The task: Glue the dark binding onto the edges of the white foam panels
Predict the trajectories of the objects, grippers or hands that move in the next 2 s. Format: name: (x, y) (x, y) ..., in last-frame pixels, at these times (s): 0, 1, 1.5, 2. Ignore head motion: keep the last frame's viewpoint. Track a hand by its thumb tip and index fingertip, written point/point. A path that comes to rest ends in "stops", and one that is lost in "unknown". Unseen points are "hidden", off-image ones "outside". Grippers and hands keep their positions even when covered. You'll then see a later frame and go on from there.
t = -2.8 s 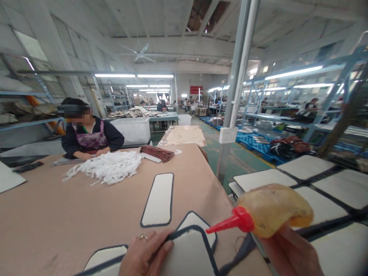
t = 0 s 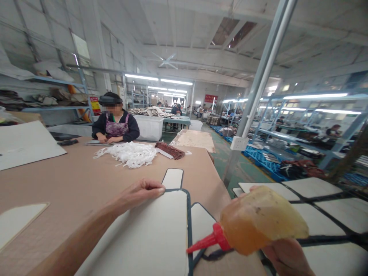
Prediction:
amber glue bottle with red nozzle: hidden (259, 218) (249, 194) (241, 193)
long white foam panel with dark binding: (145, 245) (152, 220) (163, 213) (163, 214)
left hand: (167, 189)/(164, 201) (158, 185)/(158, 188) (158, 184)/(156, 193) (156, 187)/(153, 195)

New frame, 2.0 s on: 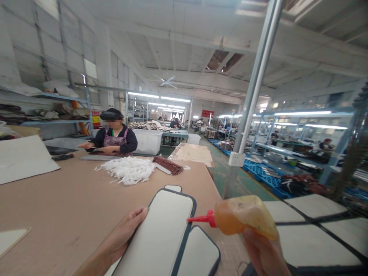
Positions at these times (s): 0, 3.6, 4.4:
amber glue bottle with red nozzle: (241, 215) (247, 267) (249, 220)
long white foam panel with dark binding: (159, 242) (145, 245) (154, 225)
left hand: (153, 209)/(150, 219) (144, 189)/(146, 193) (140, 190)/(140, 192)
right hand: (245, 227)/(250, 209) (243, 238)/(241, 226) (252, 221)/(254, 203)

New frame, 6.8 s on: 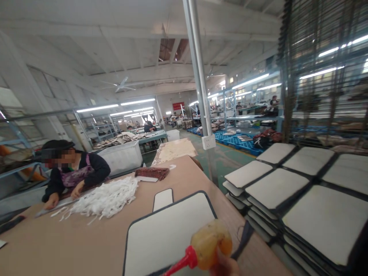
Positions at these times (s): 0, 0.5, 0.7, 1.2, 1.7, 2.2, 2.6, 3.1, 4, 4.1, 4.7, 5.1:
amber glue bottle with red nozzle: hidden hidden hidden (230, 201) (225, 203) (231, 204) (233, 211) (233, 216) (238, 225) (242, 223) (234, 220) (227, 223)
long white foam panel with dark binding: hidden (168, 246) (165, 248) outside outside outside outside outside outside outside outside outside

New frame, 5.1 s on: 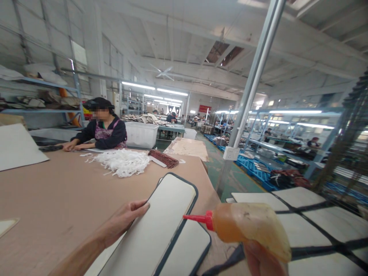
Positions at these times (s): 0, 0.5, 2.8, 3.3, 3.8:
amber glue bottle with red nozzle: (248, 226) (239, 228) hidden (222, 217) (249, 221)
long white foam panel with dark binding: (151, 232) (150, 238) (146, 229) (145, 235) (149, 223)
left hand: (152, 207)/(160, 206) (154, 205)/(158, 211) (150, 184)/(146, 192) (155, 187)/(153, 193) (149, 193)/(149, 196)
right hand: (248, 236)/(256, 208) (238, 238)/(246, 210) unknown

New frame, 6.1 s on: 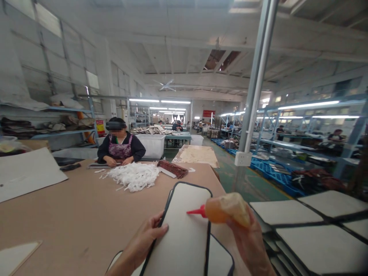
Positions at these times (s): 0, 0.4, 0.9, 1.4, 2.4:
amber glue bottle with red nozzle: (225, 209) (229, 211) (223, 213) (208, 221) outside
long white foam panel with dark binding: (181, 239) (179, 242) (178, 246) (178, 251) outside
left hand: (173, 227)/(176, 213) (172, 226)/(175, 213) (172, 227)/(174, 215) (171, 230)/(173, 217) outside/(185, 275)
right hand: (225, 226)/(234, 207) (230, 224)/(238, 209) (223, 224)/(231, 209) (208, 233)/(214, 211) outside

